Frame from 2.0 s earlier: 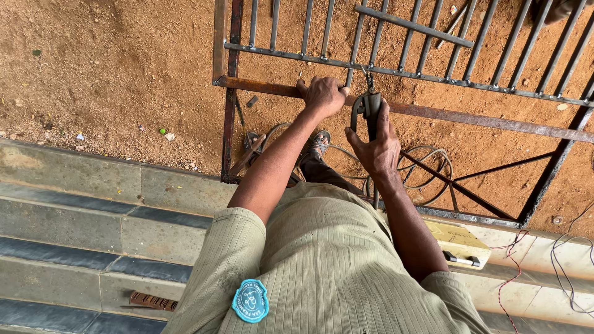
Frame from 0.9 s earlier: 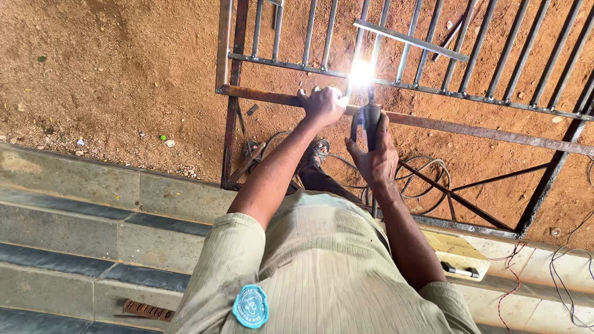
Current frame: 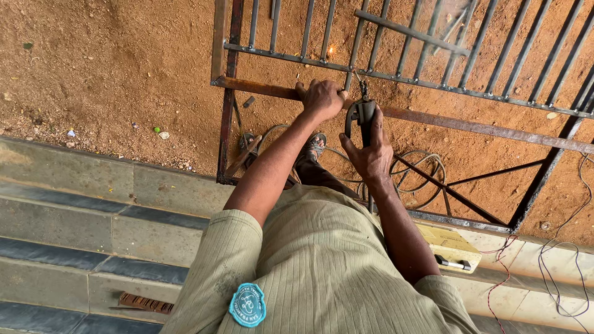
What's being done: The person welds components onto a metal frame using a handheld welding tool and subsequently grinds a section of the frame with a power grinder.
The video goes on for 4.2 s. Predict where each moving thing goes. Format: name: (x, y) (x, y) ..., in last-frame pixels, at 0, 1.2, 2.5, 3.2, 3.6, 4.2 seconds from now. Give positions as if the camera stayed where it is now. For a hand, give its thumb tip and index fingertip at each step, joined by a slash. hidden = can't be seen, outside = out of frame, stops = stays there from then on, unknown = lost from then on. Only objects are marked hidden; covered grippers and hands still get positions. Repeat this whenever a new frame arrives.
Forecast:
black welding electrode holder: (364, 115) (361, 116) (443, 234) (440, 227) (438, 224) (440, 229)
right hand: (341, 136)/(381, 106) (340, 139)/(379, 109) (440, 214)/(439, 229) (440, 211)/(430, 213) (434, 210)/(424, 214) (398, 196)/(419, 203)

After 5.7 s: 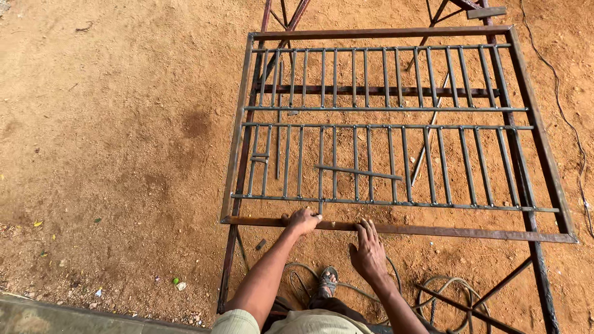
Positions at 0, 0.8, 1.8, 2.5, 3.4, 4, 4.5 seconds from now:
short square steel bar piece: (259, 160) (259, 160) (268, 161) (336, 208) stops
left hand: (320, 217)/(313, 223) (316, 218)/(312, 217) (255, 161)/(254, 156) (332, 214)/(332, 215) (334, 217)/(333, 213) stops
right hand: (351, 244)/(359, 223) (330, 245)/(330, 223) (342, 258)/(342, 246) (338, 208)/(338, 207) stops

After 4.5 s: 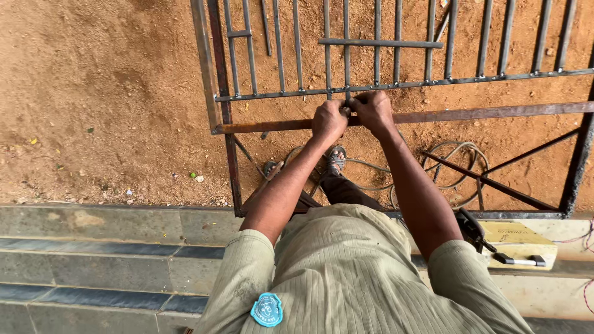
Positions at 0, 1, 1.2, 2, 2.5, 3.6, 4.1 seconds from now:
short square steel bar piece: (348, 99) (349, 106) (350, 108) (353, 131) (313, 197) (226, 226) (224, 246)
left hand: (348, 111)/(344, 105) (344, 109)/(341, 104) (344, 110)/(343, 104) (339, 122)/(336, 115) (311, 178)/(313, 174) (254, 195)/(256, 192) (250, 205)/(253, 200)
right hand: (352, 101)/(353, 99) (350, 103)/(350, 100) (351, 103)/(349, 101) (354, 111)/(354, 105) (350, 148)/(348, 129) (309, 216)/(309, 191) (290, 239)/(295, 219)

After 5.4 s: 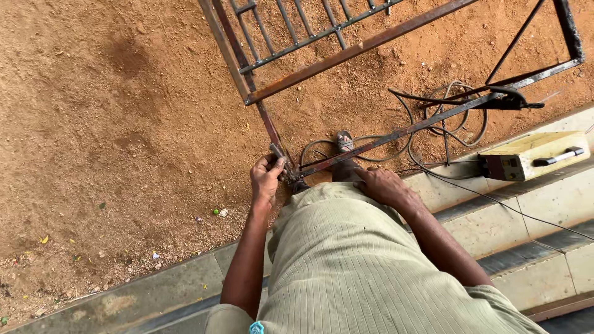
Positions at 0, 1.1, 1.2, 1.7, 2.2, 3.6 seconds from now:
short square steel bar piece: (277, 151) (330, 114) (327, 115) (275, 123) (240, 131) (80, 1)
left hand: (283, 159)/(283, 156) (337, 119)/(335, 119) (334, 121)/(333, 120) (280, 133)/(279, 132) (243, 137)/(245, 134) (84, 7)/(87, 10)
right hand: (354, 185)/(355, 171) (390, 96)/(393, 91) (389, 97)/(390, 91) (352, 134)/(356, 126) (320, 166)/(321, 151) outside

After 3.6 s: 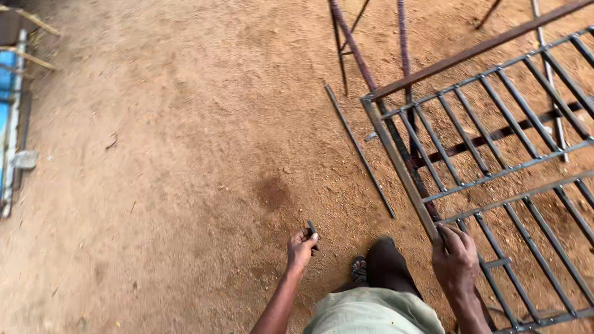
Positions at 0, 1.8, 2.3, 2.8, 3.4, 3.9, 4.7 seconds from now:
short square steel bar piece: (311, 228) hidden hidden hidden (372, 110) (493, 283) outside
right hand: (437, 233)/(440, 223) (386, 59)/(396, 64) (380, 64)/(390, 67) (395, 46)/(409, 48) (304, 154)/(313, 152) outside outside

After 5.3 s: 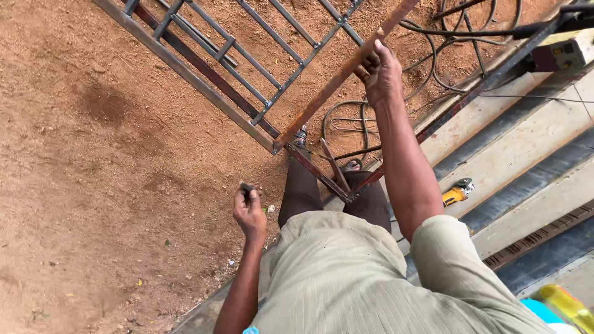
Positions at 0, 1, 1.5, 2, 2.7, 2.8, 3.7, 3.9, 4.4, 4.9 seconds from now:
short square steel bar piece: (246, 188) (344, 263) (325, 250) (377, 27) (359, 17) (361, 17) (364, 16) (364, 15) stops
left hand: (253, 193)/(254, 188) (351, 264)/(347, 261) (334, 248)/(330, 245) (387, 33)/(383, 36) (369, 27)/(363, 29) (369, 25)/(363, 28) (369, 24)/(368, 26) (370, 22)/(369, 26) (375, 20)/(373, 23) (376, 20)/(374, 17)
right hand: (380, 45)/(375, 48) (360, 43)/(365, 40) (360, 37)/(364, 37) (480, 80)/(470, 72) (555, 63)/(550, 57) (553, 69)/(548, 63) (546, 54)/(540, 52) (525, 21)/(516, 21) (374, 9)/(372, 12) (372, 11)/(372, 9)

